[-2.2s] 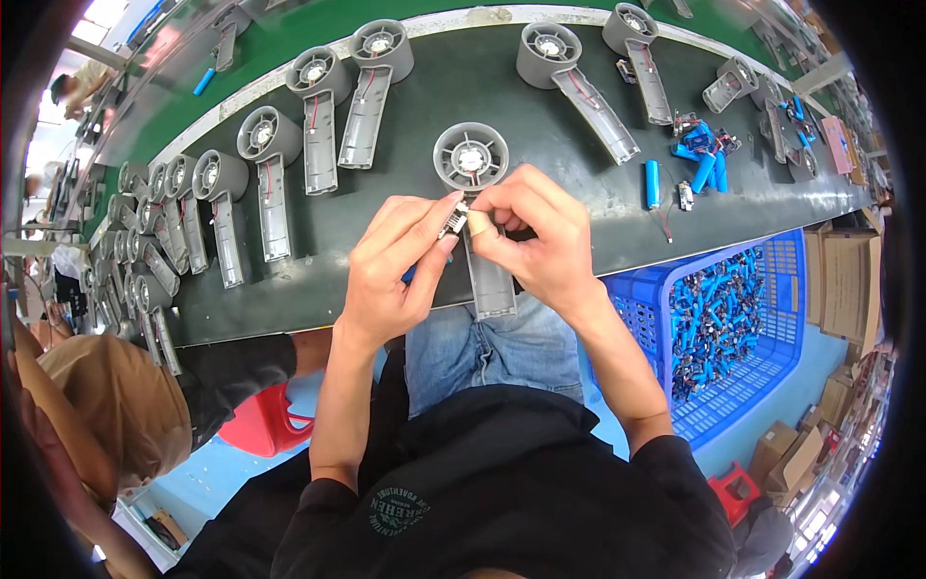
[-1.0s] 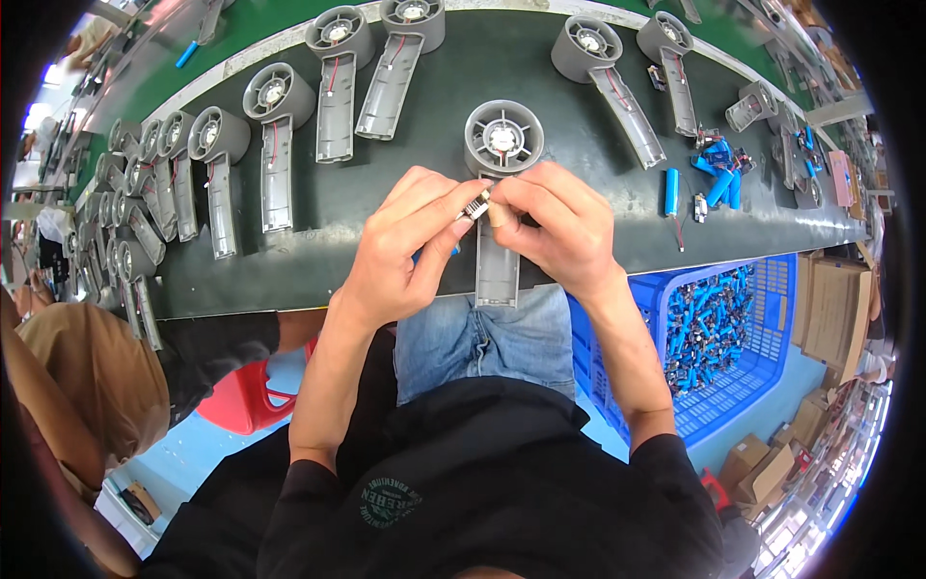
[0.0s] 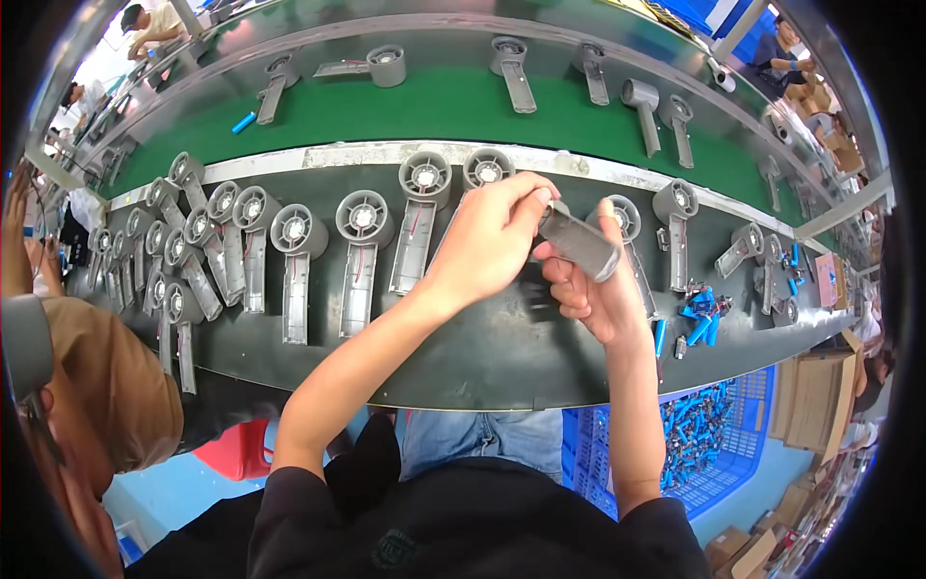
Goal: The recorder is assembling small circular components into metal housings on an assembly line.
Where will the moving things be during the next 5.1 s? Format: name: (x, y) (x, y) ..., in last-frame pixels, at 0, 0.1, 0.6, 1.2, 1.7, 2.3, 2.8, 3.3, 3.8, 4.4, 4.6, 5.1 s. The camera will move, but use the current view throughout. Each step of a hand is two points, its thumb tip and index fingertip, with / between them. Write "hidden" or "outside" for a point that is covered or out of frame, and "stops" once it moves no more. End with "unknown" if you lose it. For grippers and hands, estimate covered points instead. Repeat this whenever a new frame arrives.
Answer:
gray fan housing: (572, 239) (571, 239) (470, 34) outside (387, 48) (359, 62) stops
circuit board with blue battery: (554, 207) (553, 203) outside outside (349, 70) (329, 84) stops
gray fan housing: (512, 69) (512, 69) (512, 69) (512, 69) (512, 69) (446, 61) (554, 198) (543, 206) stops
gray fan housing: (369, 67) (369, 67) (369, 67) (369, 67) (369, 67) (313, 81) (306, 86) (461, 252) (392, 351) stops
gray fan housing: (593, 69) (593, 69) (593, 69) (593, 69) (593, 69) (593, 69) (593, 69) (593, 69) (593, 69) (468, 58) (463, 55) (463, 350)
gray fan housing: (644, 111) (644, 111) (644, 111) (644, 111) (644, 111) (644, 111) (644, 111) (644, 111) (644, 111) (523, 91) (534, 72) (631, 210)
left hand: (540, 194)/(550, 200) (550, 192)/(560, 195) (404, 49)/(435, 31) (347, 54)/(391, 23) (367, 59)/(380, 62) (314, 79)/(326, 51) (305, 98)/(309, 63) (485, 196)/(447, 161) (418, 340)/(400, 282) (484, 48)/(462, 17) (478, 40)/(459, 19) (474, 337)/(467, 265)
right hand: (608, 207)/(538, 250) (594, 209)/(541, 252) (492, 74)/(478, 95) (447, 72)/(418, 72) (410, 66)/(416, 88) (453, 74)/(465, 95) (564, 231)/(564, 252) (630, 248)/(634, 247) (652, 250)/(656, 254) (506, 111)/(532, 116) (528, 89)/(540, 109) (622, 298)/(641, 305)

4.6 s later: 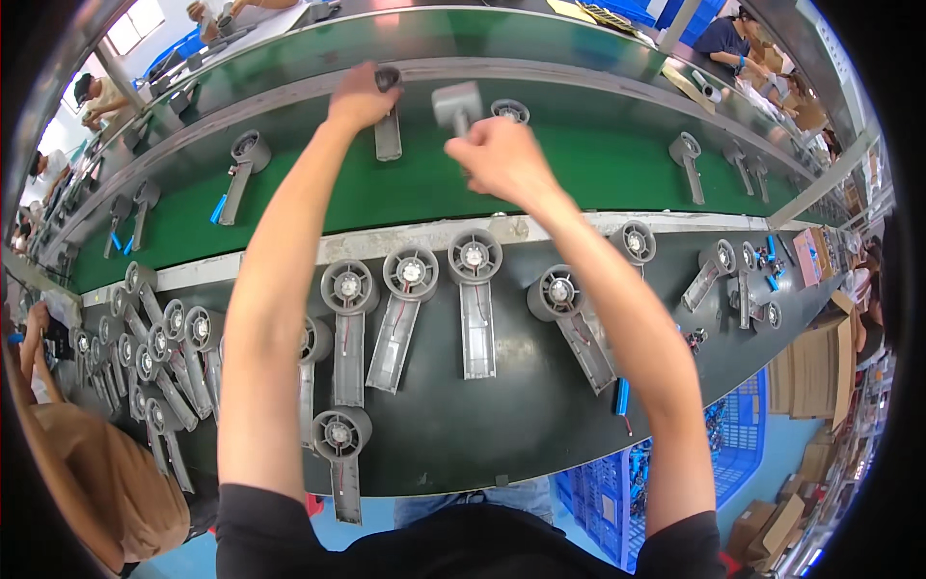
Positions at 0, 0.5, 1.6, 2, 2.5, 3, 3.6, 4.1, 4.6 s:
gray fan housing: (386, 109) (410, 471) (409, 433) stops
gray fan housing: (460, 119) (582, 308) (539, 403) stops
circuit board with blue battery: hidden hidden (672, 337) (682, 328) (723, 332) (710, 356) (672, 390) (670, 380) (546, 441)
left hand: (400, 89)/(378, 68) (416, 446)/(391, 391) (524, 433)/(515, 401) (518, 437)/(514, 420) (518, 439)/(516, 424) (602, 441)/(603, 424) (665, 388)/(685, 380) (666, 372)/(676, 360) (565, 459)/(572, 422)
right hand: (451, 147)/(469, 165) (573, 375)/(595, 379) (666, 379)/(676, 368) (703, 316)/(706, 305) (740, 328)/(741, 317) (719, 349)/(718, 337) (677, 397)/(677, 389) (728, 384)/(727, 373) (615, 442)/(618, 427)

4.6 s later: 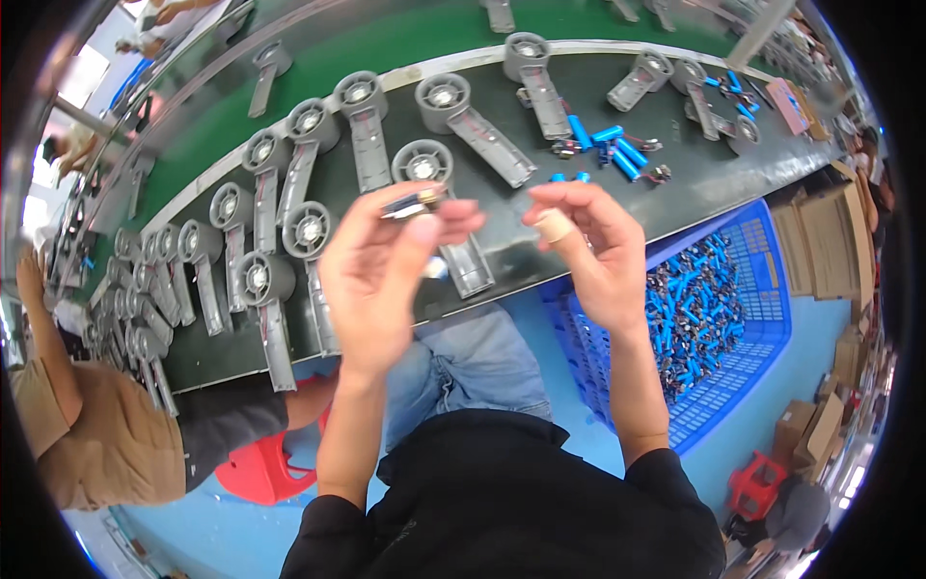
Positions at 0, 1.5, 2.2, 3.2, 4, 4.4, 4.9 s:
gray fan housing: (438, 200) (438, 200) (438, 200) (438, 200) (267, 58) (225, 82) (225, 82)
circuit board with blue battery: (414, 210) (413, 227) (418, 235) (408, 236) (231, 67) (203, 117) (203, 117)
left hand: (433, 219)/(430, 175) (413, 246)/(411, 208) (417, 257)/(417, 223) (410, 253)/(417, 221) (256, 62)/(264, 61) (192, 147)/(170, 145) (182, 208)/(166, 160)
right hand: (534, 228)/(530, 206) (434, 227)/(434, 218) (441, 232)/(440, 220) (452, 239)/(462, 219) (301, 62)/(318, 63) (291, 60)/(318, 60) (574, 60)/(575, 67)

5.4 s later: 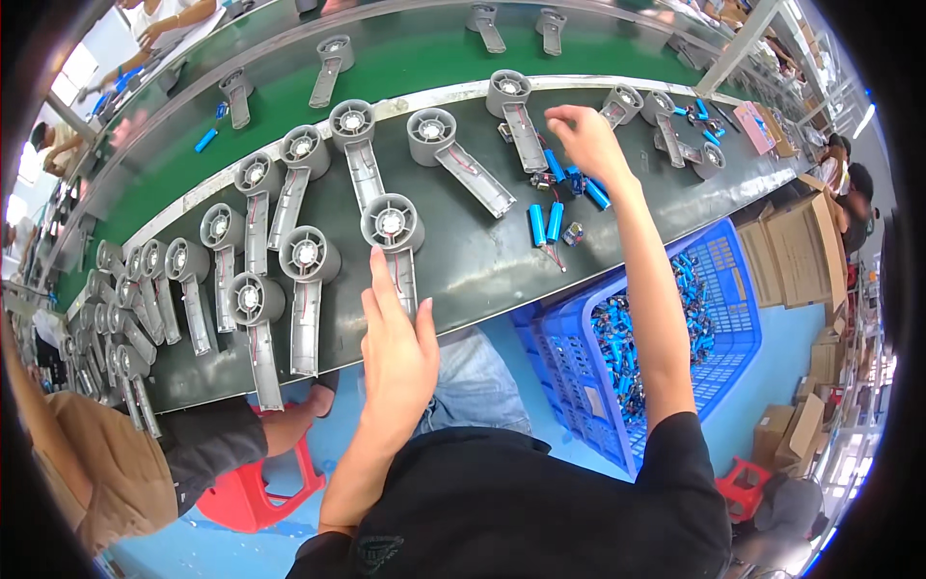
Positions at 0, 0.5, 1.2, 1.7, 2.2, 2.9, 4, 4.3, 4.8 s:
circuit board with blue battery: (551, 169) (551, 167) (526, 181) (366, 293) (373, 298) (387, 286) (397, 289) stops
left hand: (422, 309)/(374, 249) (443, 311)/(382, 254) (434, 264)/(442, 236) (360, 305)/(358, 274) (395, 276)/(391, 263) (387, 296)/(382, 265) (387, 307)/(394, 269) (391, 307)/(396, 267) (380, 306)/(393, 268)
right hand: (552, 120)/(554, 109) (554, 150)/(551, 141) (550, 213)/(536, 187) (461, 300)/(447, 286) (425, 292)/(418, 267) (409, 288)/(405, 275) (409, 286)/(410, 279) stops

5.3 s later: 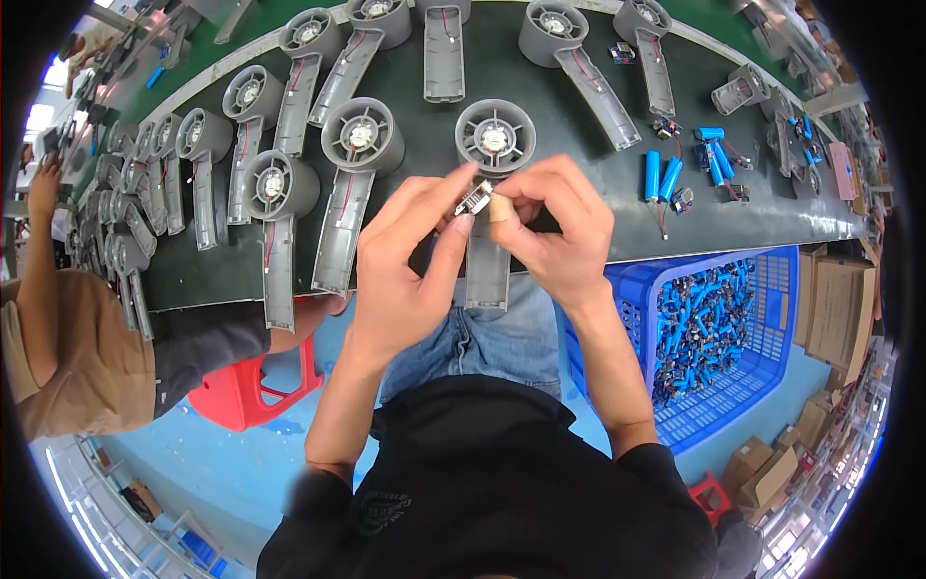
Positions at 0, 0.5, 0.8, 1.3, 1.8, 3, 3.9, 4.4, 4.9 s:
gray fan housing: (492, 175) (492, 175) (492, 175) (492, 175) (510, 165) outside stops
circuit board with blue battery: (475, 200) (473, 211) (472, 216) (464, 200) (462, 204) (191, 37) stops
gray fan housing: hidden hidden hidden hidden (164, 30) (171, 40) (502, 189) stops
circuit board with blue battery: hidden hidden hidden hidden hidden hidden (688, 136) (473, 160) (453, 188)
left hand: (456, 223)/(478, 173) (453, 226)/(474, 182) (441, 238)/(472, 189) (450, 222)/(471, 183) (440, 199)/(470, 165) (172, 22)/(157, 10) (524, 170)/(503, 99) (489, 154)/(512, 100) (493, 235)/(504, 213)
right hand: (492, 198)/(501, 190) (493, 199)/(497, 195) (494, 202)/(496, 199) (485, 196)/(493, 185) (517, 238)/(525, 234) outside (693, 150)/(695, 137) (585, 182)/(562, 148) (531, 218)/(529, 193)

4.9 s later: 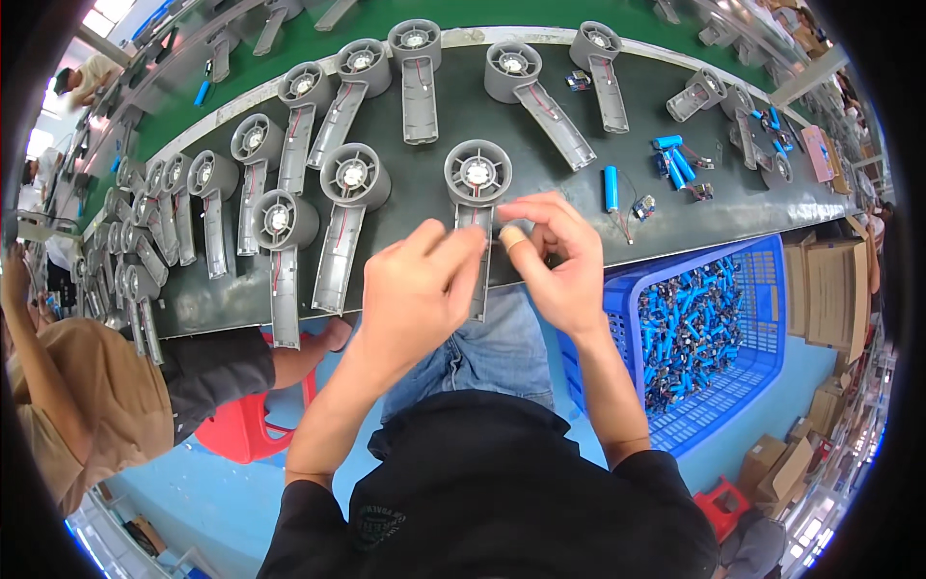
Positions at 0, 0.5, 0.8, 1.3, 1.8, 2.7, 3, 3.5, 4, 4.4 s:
circuit board with blue battery: (432, 215) (425, 233) (448, 228) (453, 231) (452, 245) (451, 246) (449, 240) (442, 252) (443, 250) (444, 230)
left hand: (472, 256)/(479, 235) (435, 245)/(425, 195) (441, 244)/(446, 204) (447, 250)/(457, 202) (444, 259)/(455, 216) (444, 263)/(458, 222) (442, 251)/(451, 211) (435, 237)/(441, 227) (441, 244)/(441, 229) (440, 247)/(442, 214)
right hand: (504, 238)/(500, 216) (472, 228)/(471, 211) (471, 229)/(471, 215) (469, 229)/(472, 216) (467, 234)/(472, 227) (465, 237)/(471, 226) (467, 234)/(470, 219) (461, 240)/(461, 229) (465, 244)/(463, 230) (476, 280)/(487, 269)

